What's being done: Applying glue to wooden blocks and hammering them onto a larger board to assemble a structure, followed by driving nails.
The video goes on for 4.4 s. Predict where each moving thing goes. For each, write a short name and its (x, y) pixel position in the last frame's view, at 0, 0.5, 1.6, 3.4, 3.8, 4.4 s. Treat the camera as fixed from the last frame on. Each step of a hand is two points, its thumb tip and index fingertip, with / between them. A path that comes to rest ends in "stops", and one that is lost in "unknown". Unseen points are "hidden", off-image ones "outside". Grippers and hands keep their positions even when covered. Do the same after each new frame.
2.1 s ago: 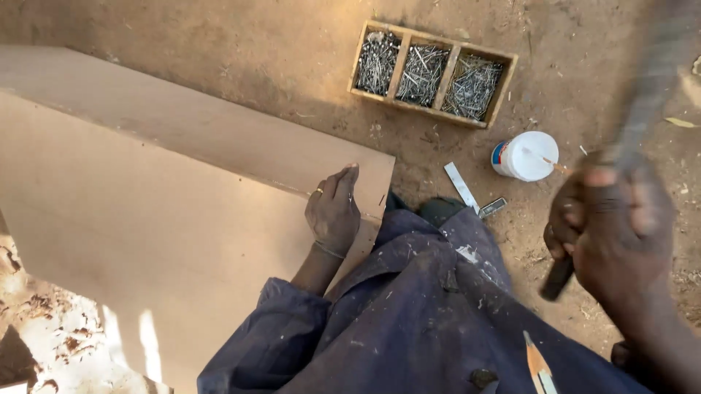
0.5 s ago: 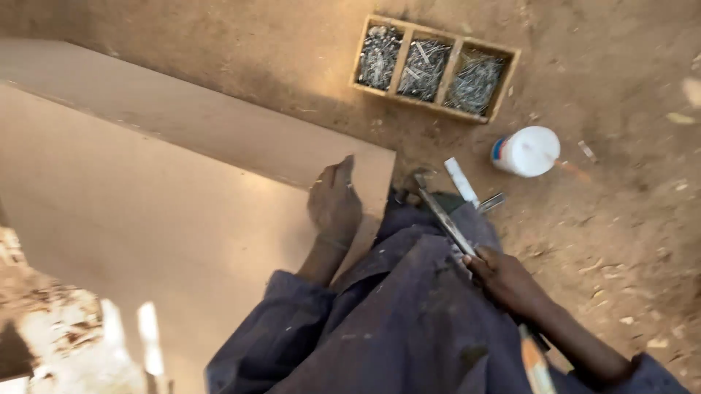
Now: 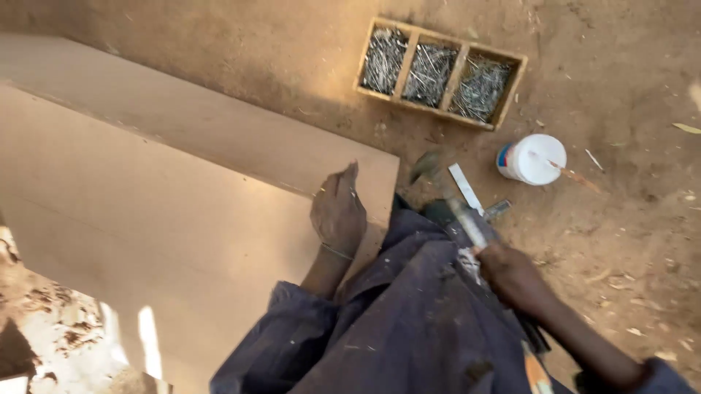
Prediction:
metal claw hammer: (466, 222) (479, 186) (484, 89) (463, 207) (467, 177) (456, 240)
handful of nails: hidden (355, 177) hidden (299, 338) outside outside
left hand: (352, 177)/(355, 157) (361, 167)/(363, 150) (431, 118)/(421, 121) (248, 332)/(273, 295) outside outside
right hand: (478, 237)/(487, 264) (473, 212)/(476, 228) (464, 124)/(463, 141) (473, 193)/(454, 186) (499, 170)/(502, 171) (404, 239)/(379, 237)

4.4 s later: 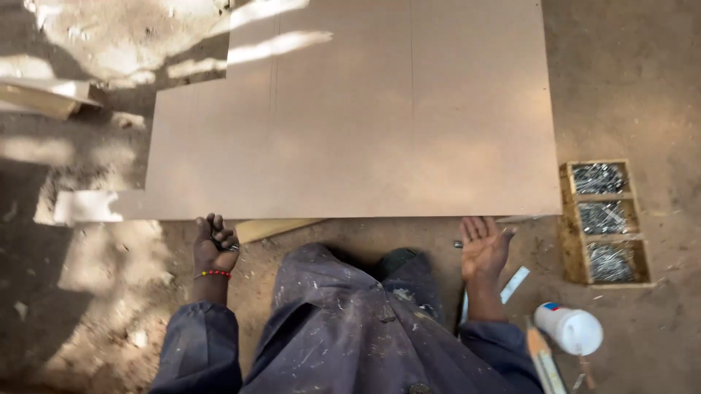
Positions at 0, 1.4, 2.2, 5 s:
large stepped board assembly: (367, 109) (388, 130) (482, 161) outside
handful of nails: (229, 246) (260, 287) (374, 335) hidden
left hand: (204, 223)/(211, 221) (248, 248)/(247, 261) (373, 305)/(403, 315) (259, 200)/(248, 218)
right hand: (514, 232)/(484, 216) (599, 144)/(576, 149) outside/(694, 179) (442, 34)/(441, 16)

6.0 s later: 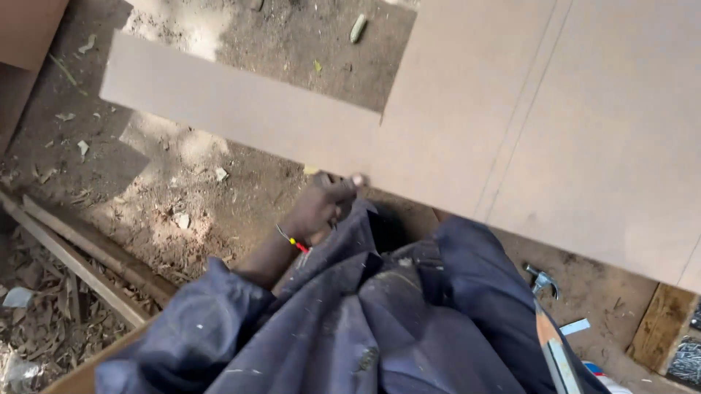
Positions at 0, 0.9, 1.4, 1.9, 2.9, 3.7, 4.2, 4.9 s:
large stepped board assembly: (559, 120) (616, 134) (600, 159) (577, 137) (566, 154) (551, 161) (504, 146) (540, 151)
wooden block: hidden (422, 228) (393, 219) (374, 210) (360, 214) (395, 213) stops
left hand: (363, 178)/(350, 203) (379, 190)/(381, 199) (348, 177)/(357, 190) (352, 171)/(356, 179) (344, 170)/(355, 188) (344, 168)/(355, 176) (333, 161)/(331, 172) (329, 159)/(334, 177)
right hand: (437, 231)/(449, 214) (428, 241)/(470, 214) (384, 238)/(431, 200) (366, 239)/(383, 198) (359, 229)/(387, 204) (397, 241)/(428, 216) outside outside

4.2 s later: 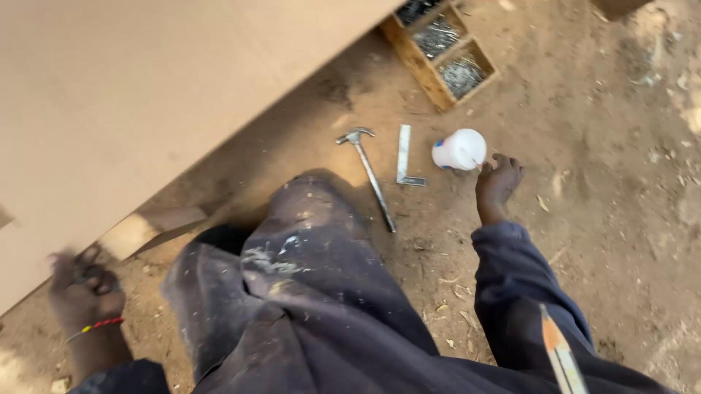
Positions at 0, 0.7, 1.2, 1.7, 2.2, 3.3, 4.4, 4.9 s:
large stepped board assembly: (153, 88) (184, 62) (180, 48) (182, 30) (198, 51) (151, 48) stops
glue applicator stick: (480, 165) (470, 160) (478, 166) (463, 170) (410, 150) (169, 168) (180, 159) (165, 178)
handful of nails: hidden (92, 289) (81, 284) (73, 277) hidden hidden hidden hidden
left hand: (58, 253)/(69, 262) (46, 256)/(71, 262) (41, 258)/(73, 253) (49, 254)/(69, 245) (75, 240)/(84, 241) (153, 227)/(155, 220) (128, 240)/(126, 238) (190, 238)/(154, 240)
right hand: (485, 167)/(489, 160) (473, 169)/(475, 164) (479, 190)/(475, 179) (467, 183)/(463, 176) (415, 174)/(415, 168) (180, 183)/(177, 182) (200, 174)/(189, 173) (186, 185)/(181, 185)

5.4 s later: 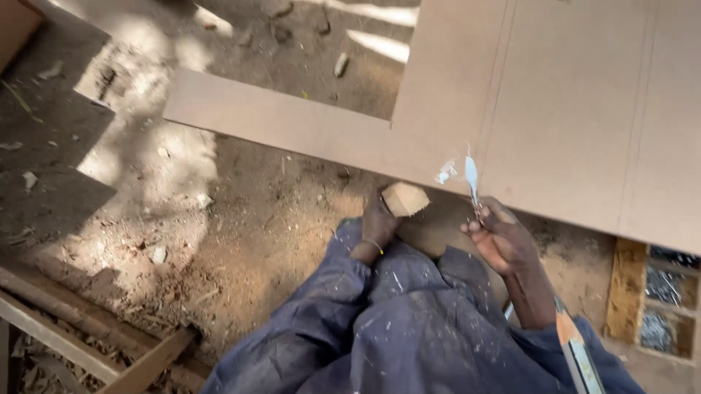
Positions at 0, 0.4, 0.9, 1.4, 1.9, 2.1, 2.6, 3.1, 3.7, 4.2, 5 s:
large stepped board assembly: (548, 115) (548, 115) (548, 115) (548, 115) (548, 115) (548, 115) (555, 123) (559, 132) (565, 148) (565, 157) (584, 194)
wooden block: (403, 201) (399, 208) (398, 201) (394, 202) (394, 197) (388, 194) stops
glue applicator stick: (473, 188) (453, 199) (419, 210) (426, 218) (422, 217) (416, 218) (424, 219) (430, 216) (419, 218) (410, 228) (395, 214)
left hand: (407, 217)/(386, 191) (403, 213)/(382, 185) (400, 220)/(378, 183) (394, 223)/(381, 191) (404, 226)/(380, 188) (392, 203)/(377, 185) (369, 156)/(370, 164) (369, 159)/(373, 166) (367, 161)/(375, 173) (353, 160)/(364, 170) (362, 239)/(371, 225)
right hand: (481, 214)/(477, 211) (465, 216)/(460, 214) (442, 233)/(440, 225) (444, 242)/(442, 236) (441, 247)/(439, 242) (437, 242)/(436, 235) (440, 247)/(436, 235) (442, 248)/(439, 235) (436, 245)/(431, 232) (426, 253)/(422, 241) (421, 239)/(416, 227)

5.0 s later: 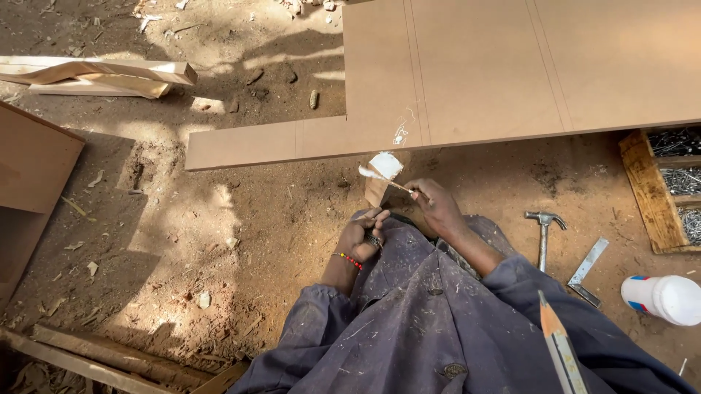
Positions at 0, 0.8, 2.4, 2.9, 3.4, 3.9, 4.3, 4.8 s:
metal claw hammer: (543, 245) (543, 245) (543, 245) (554, 251) (556, 220) (472, 186) (490, 189) (490, 189)
glue applicator stick: (390, 183) (412, 184) (692, 313) (681, 322) (681, 322) (681, 322) (681, 322) hidden
metal try square: (586, 265) (586, 265) (586, 265) (586, 265) (586, 265) (586, 265) (586, 265) (613, 257)
handful of nails: (373, 238) (371, 238) (389, 232) (358, 226) (327, 186) (366, 215) (403, 242) (440, 199)
left hand: (375, 223)/(380, 210) (366, 216)/(376, 214) (396, 213)/(395, 211) (358, 201)/(358, 203) (322, 162)/(325, 162) (333, 187)/(338, 183) (410, 223)/(419, 220) (447, 179)/(458, 187)
right hand: (415, 190)/(409, 184) (431, 201)/(423, 188) (679, 344)/(698, 306) (536, 268)/(545, 277) (539, 245)/(546, 251) (493, 196)/(498, 196) (575, 298)/(589, 292) (588, 276)/(596, 279)

